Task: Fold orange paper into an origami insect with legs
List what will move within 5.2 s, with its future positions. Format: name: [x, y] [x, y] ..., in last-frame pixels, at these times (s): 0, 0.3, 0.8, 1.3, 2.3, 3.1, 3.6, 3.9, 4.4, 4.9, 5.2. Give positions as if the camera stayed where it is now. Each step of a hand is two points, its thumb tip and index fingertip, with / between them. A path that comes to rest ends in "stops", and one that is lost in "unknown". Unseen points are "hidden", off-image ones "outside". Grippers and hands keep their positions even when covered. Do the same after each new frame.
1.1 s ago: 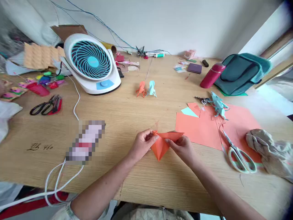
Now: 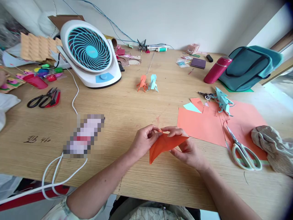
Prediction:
partly folded orange origami paper: [164, 144] [164, 143] [164, 138] [163, 145] [161, 150] [161, 147] [160, 147] [160, 144] [160, 142] [161, 138] [163, 142]
left hand: [163, 132]/[161, 134] [154, 123]/[159, 129] [156, 129]/[159, 129] [160, 129]/[161, 131] [165, 145]/[166, 139] [161, 145]/[163, 130] [160, 144]/[165, 129] [169, 157]/[166, 131] [164, 146]/[169, 135] [163, 142]/[165, 134] [165, 144]/[169, 137]
right hand: [169, 148]/[169, 139] [171, 148]/[172, 148] [173, 144]/[172, 145] [173, 149]/[170, 150] [170, 152]/[168, 152] [174, 146]/[173, 147] [173, 145]/[170, 146] [171, 143]/[170, 145] [176, 139]/[176, 141] [175, 137]/[176, 136] [171, 136]/[171, 138]

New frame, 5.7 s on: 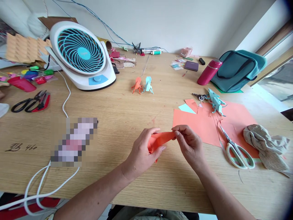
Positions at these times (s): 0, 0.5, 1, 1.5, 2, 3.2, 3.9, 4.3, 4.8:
partly folded orange origami paper: [158, 140] [156, 142] [160, 142] [151, 156] [148, 144] [148, 145] [149, 144] [150, 144] [152, 144]
left hand: [162, 145]/[160, 132] [164, 144]/[161, 142] [162, 143]/[162, 144] [161, 141]/[160, 144] [163, 144]/[160, 147] [161, 143]/[161, 146] [159, 142]/[162, 143] [159, 142]/[162, 143] [160, 143]/[162, 139]
right hand: [175, 132]/[173, 133] [170, 136]/[167, 134] [167, 140]/[166, 142] [163, 143]/[162, 146] [163, 142]/[167, 143] [163, 144]/[162, 142] [163, 143]/[162, 143] [163, 144]/[162, 145] [167, 140]/[166, 144]

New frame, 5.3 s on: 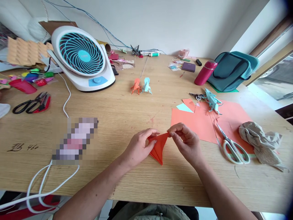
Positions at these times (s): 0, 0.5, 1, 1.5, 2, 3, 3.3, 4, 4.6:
partly folded orange origami paper: [158, 146] [158, 152] [160, 156] [163, 160] [160, 151] [158, 163] [157, 162] stops
left hand: [154, 140]/[160, 135] [157, 140]/[157, 137] [163, 148]/[161, 146] [163, 148]/[162, 150] [165, 140]/[166, 142] [164, 146]/[164, 156] [166, 143]/[165, 154] [166, 147]/[163, 152] [161, 150]/[163, 151]
right hand: [171, 133]/[170, 135] [166, 136]/[166, 139] [166, 136]/[165, 139] [166, 134]/[167, 137] [179, 134]/[179, 136] [173, 136]/[173, 138] [175, 135]/[170, 135] [168, 138]/[167, 141] [166, 150]/[163, 152]

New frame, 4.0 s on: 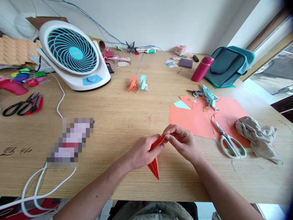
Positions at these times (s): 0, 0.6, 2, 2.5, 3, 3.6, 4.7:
partly folded orange origami paper: [154, 161] [155, 158] [155, 154] [153, 157] [154, 159] [152, 159] [151, 160]
left hand: [163, 145]/[161, 150] [158, 148]/[161, 149] [154, 147]/[155, 148] [150, 148]/[155, 151] [153, 151]/[153, 154] [150, 155]/[155, 157] [147, 164]/[157, 157]
right hand: [165, 136]/[164, 139] [163, 148]/[161, 150] [161, 173]/[154, 162] [160, 176]/[149, 165] [160, 181]/[147, 171] [161, 183]/[149, 172] [165, 184]/[154, 172]

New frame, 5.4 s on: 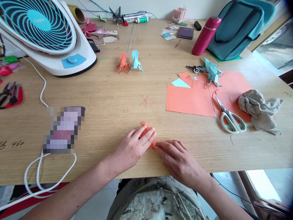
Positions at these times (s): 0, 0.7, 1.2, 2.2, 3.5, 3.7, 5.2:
left hand: [145, 144]/[155, 134] [147, 147]/[156, 140] [153, 152]/[156, 136] [149, 140]/[157, 130] [150, 142]/[154, 136] [149, 142]/[154, 138] [146, 141]/[156, 139]
right hand: [164, 157]/[152, 146] [164, 160]/[153, 148] [161, 158]/[152, 148] [163, 144]/[151, 135] [164, 142]/[152, 133] [164, 140]/[150, 132] unknown

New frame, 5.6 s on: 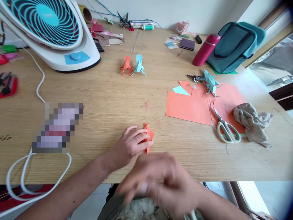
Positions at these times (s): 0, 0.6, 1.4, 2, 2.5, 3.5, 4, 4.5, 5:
partly folded orange origami paper: [148, 137] [148, 139] [147, 139] [148, 138] [148, 139] [145, 140] [145, 140] [146, 129] [151, 127]
left hand: [143, 145]/[153, 145] [143, 141]/[149, 136] [142, 142]/[147, 140] [140, 140]/[146, 140] [149, 147]/[148, 133] [137, 132]/[139, 133] [142, 131]/[145, 131] [146, 137]/[146, 116] [143, 129]/[147, 117]
right hand: [137, 215]/[118, 215] [153, 141]/[144, 135] [151, 135]/[150, 133] [151, 149]/[146, 124] [152, 135]/[142, 130] [153, 137]/[143, 129] [153, 135]/[143, 128] [156, 129]/[154, 133] [156, 130]/[159, 133]

